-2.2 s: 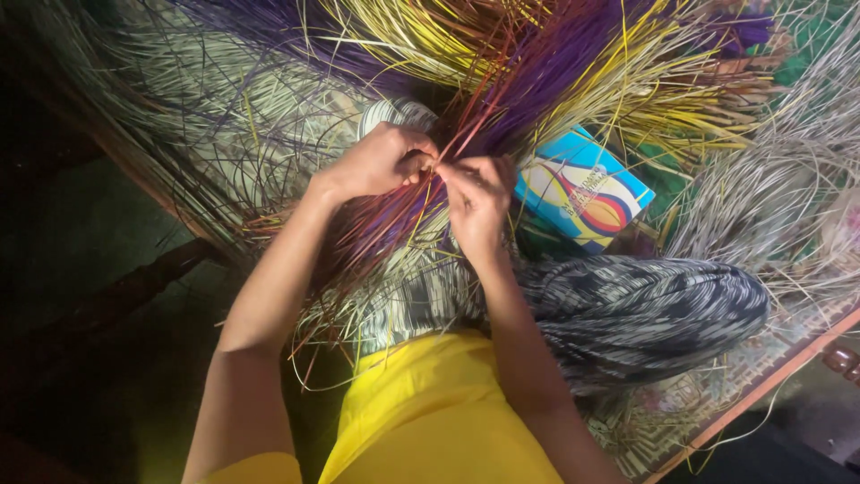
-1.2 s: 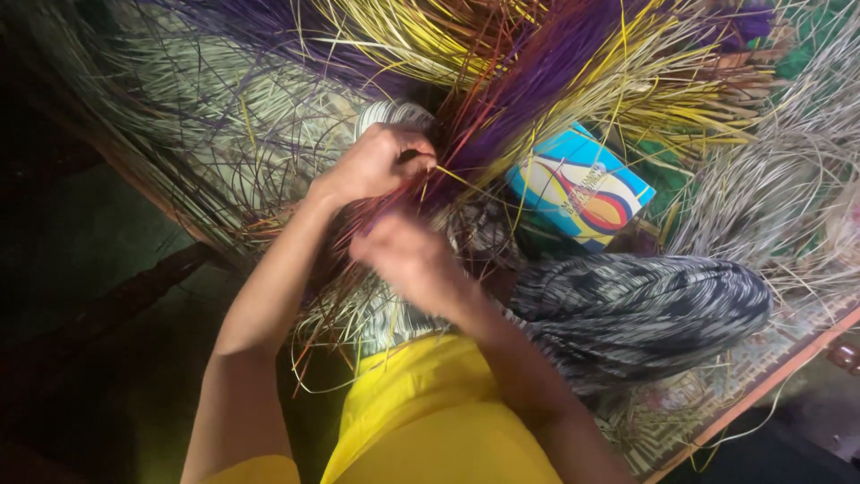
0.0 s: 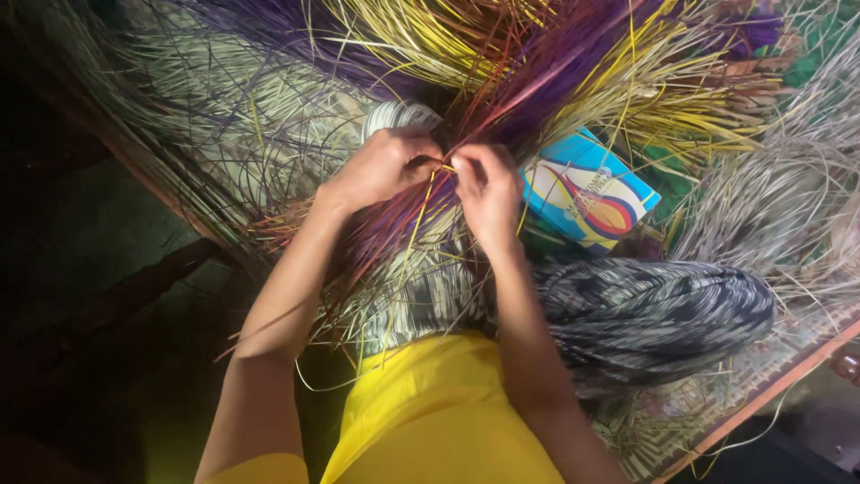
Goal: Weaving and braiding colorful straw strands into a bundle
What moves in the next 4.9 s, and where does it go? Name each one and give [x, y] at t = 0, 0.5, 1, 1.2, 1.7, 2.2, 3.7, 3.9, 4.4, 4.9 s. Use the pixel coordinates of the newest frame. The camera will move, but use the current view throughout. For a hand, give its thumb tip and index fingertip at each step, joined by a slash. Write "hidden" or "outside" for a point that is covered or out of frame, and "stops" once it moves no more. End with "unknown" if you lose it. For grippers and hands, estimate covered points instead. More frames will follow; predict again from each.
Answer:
red and yellow straw braid: [442, 164] [440, 163] [432, 166] [433, 165] [437, 166] [436, 162] [436, 180] [434, 179] [435, 171] [431, 170]
left hand: [437, 170]/[440, 162] [437, 166]/[440, 163] [427, 158]/[429, 157] [436, 164]/[437, 162] [433, 158]/[436, 161] [436, 167]/[439, 162] [435, 179]/[433, 178] stops
right hand: [459, 158]/[458, 152] [446, 175]/[447, 160] [438, 174]/[423, 178] [442, 172]/[428, 173] [435, 181]/[449, 164] [448, 156]/[446, 156] [447, 186]/[441, 186] [443, 187]/[445, 180] [428, 184]/[439, 179] [445, 177]/[433, 175]

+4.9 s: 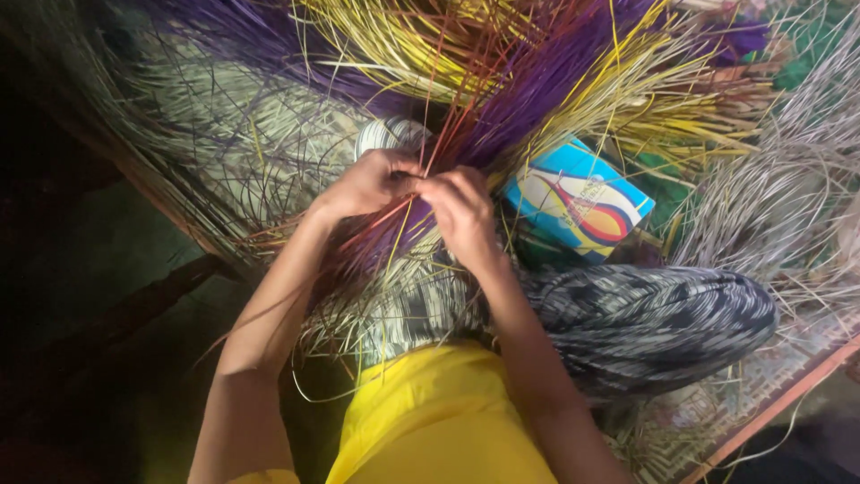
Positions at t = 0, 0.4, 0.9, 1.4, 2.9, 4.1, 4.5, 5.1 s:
left hand: [425, 189]/[423, 189] [425, 201]/[419, 194] [427, 192]/[422, 184] [431, 201]/[427, 182] [428, 202]/[421, 169] [418, 203]/[407, 165] [413, 199]/[408, 185] [426, 206]/[414, 166]
right hand: [429, 189]/[417, 188] [438, 177]/[434, 176] [430, 209]/[430, 203] [438, 222]/[427, 214] [429, 187]/[431, 181] [447, 186]/[416, 159] [442, 178]/[428, 175] [439, 169]/[423, 169]

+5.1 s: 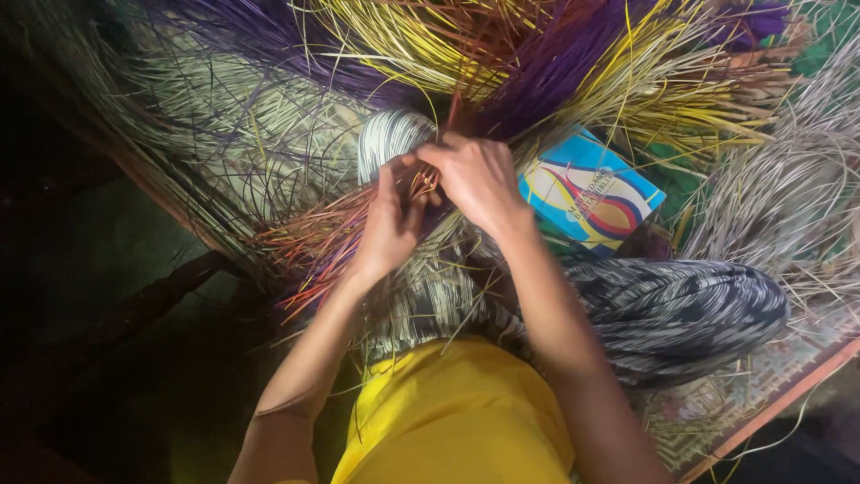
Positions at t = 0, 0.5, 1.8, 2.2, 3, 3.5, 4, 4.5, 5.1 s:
red and yellow straw braid: [426, 180] [415, 187] [427, 189] [426, 192] [433, 190] [444, 179] [437, 178] [435, 184] [418, 183]
left hand: [429, 203]/[417, 162] [422, 203]/[410, 193] [434, 204]/[423, 197] [438, 206]/[429, 206] [371, 262]/[367, 240] [433, 194]/[425, 187] [422, 201]/[413, 194] [419, 222]/[415, 223] [404, 208]/[403, 209]
right hand: [443, 165]/[426, 165] [464, 147]/[503, 84] [434, 190]/[441, 176] [433, 196]/[469, 192] [469, 129]/[466, 149] [444, 146]/[445, 151] [447, 135]/[444, 146] [458, 117]/[457, 137] [463, 154]/[465, 178]

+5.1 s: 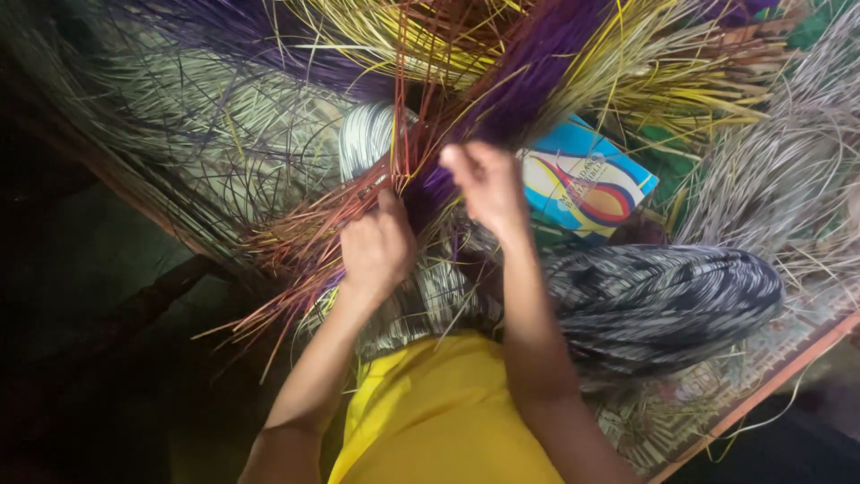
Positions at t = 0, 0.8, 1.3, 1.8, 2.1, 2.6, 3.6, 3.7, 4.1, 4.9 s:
red and yellow straw braid: [400, 181] [408, 195] [406, 196] [410, 199] [432, 189] stops
single yellow straw strand: hidden hidden hidden [470, 152] [473, 156] [513, 181] [530, 240] [535, 243] [544, 296] [477, 270]
left hand: [389, 207]/[388, 208] [405, 223]/[395, 226] [408, 223]/[380, 214] [406, 248]/[400, 237] [391, 228]/[397, 220] [405, 231]/[415, 222] [528, 258]/[528, 247] [529, 276]/[530, 271] [537, 394]/[545, 374] [439, 256]/[403, 199]
right hand: [447, 150]/[450, 174] [461, 78]/[449, 86] [511, 121]/[507, 107] [469, 176]/[458, 171] [465, 186]/[458, 177] [514, 188]/[514, 183] [535, 218]/[534, 216] [541, 209]/[542, 208] [548, 191]/[551, 195] [466, 272]/[476, 268]

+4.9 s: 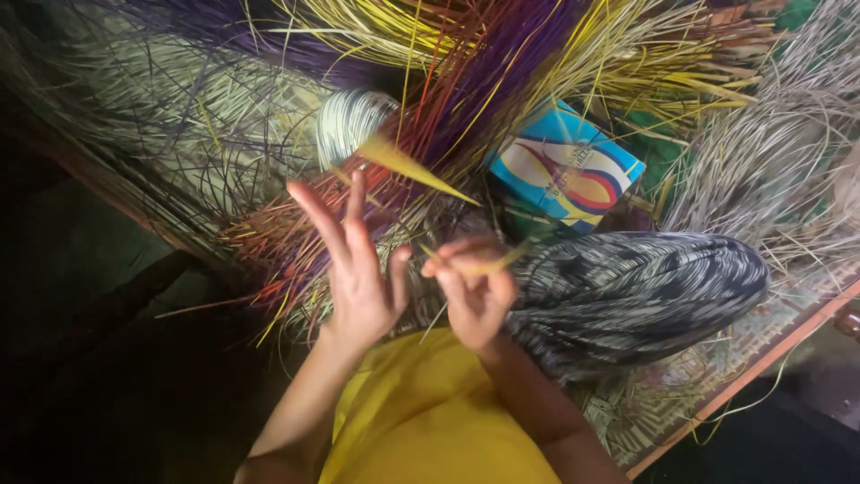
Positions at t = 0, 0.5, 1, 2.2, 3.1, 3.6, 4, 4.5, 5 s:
red and yellow straw braid: [403, 177] [403, 177] [402, 176] [394, 172] [385, 174] [388, 176] [384, 177] stops
single yellow straw strand: [450, 262] [457, 201] [408, 185] [404, 175] [383, 171] [389, 176] [394, 184] [379, 168] [378, 168]
left hand: [408, 249]/[368, 191] [392, 195]/[395, 194] [396, 185]/[405, 174] [380, 181]/[385, 172] [379, 178]/[384, 175] [381, 178]/[385, 175] [376, 171]/[380, 176] stops
right hand: [439, 264]/[449, 260] [473, 202]/[473, 198] [411, 188]/[411, 181] [435, 173]/[421, 171] [404, 186]/[383, 181] [393, 186]/[401, 177] [386, 194]/[396, 179] [384, 180]/[380, 174] [389, 179]/[378, 174]

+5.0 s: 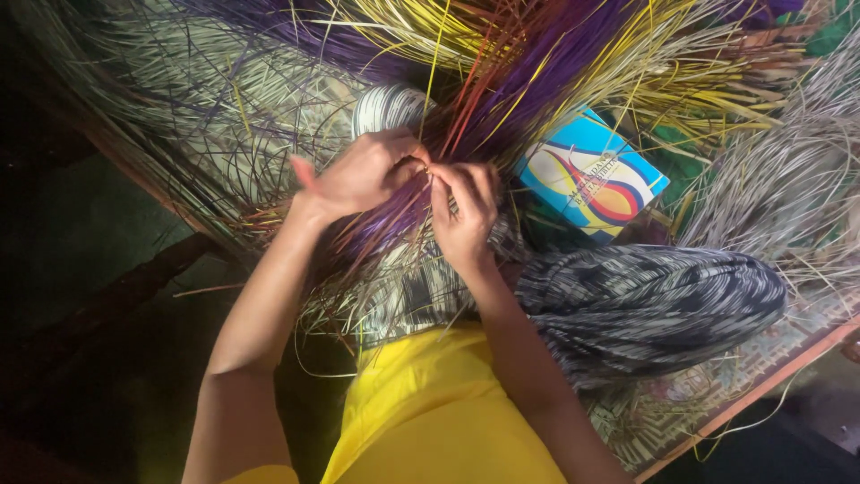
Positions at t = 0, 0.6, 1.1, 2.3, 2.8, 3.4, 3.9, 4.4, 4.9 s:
single yellow straw strand: [425, 163] [434, 173] [430, 161] [433, 158] [433, 163] [427, 163] [428, 164] [440, 173] [439, 167]
left hand: [416, 170]/[421, 166] [421, 175]/[426, 168] [425, 175]/[430, 169] [436, 174]/[434, 170] [431, 171]/[429, 175] [431, 167]/[436, 168] [437, 165]/[434, 171] [432, 174]/[430, 177] [435, 166]/[441, 162]
right hand: [435, 174]/[427, 168] [429, 179]/[438, 155] [434, 168]/[430, 164] [448, 165]/[440, 159] [443, 175]/[444, 165] [443, 176]/[435, 178] [428, 182]/[437, 179] [452, 165]/[463, 154] [446, 177]/[447, 168]

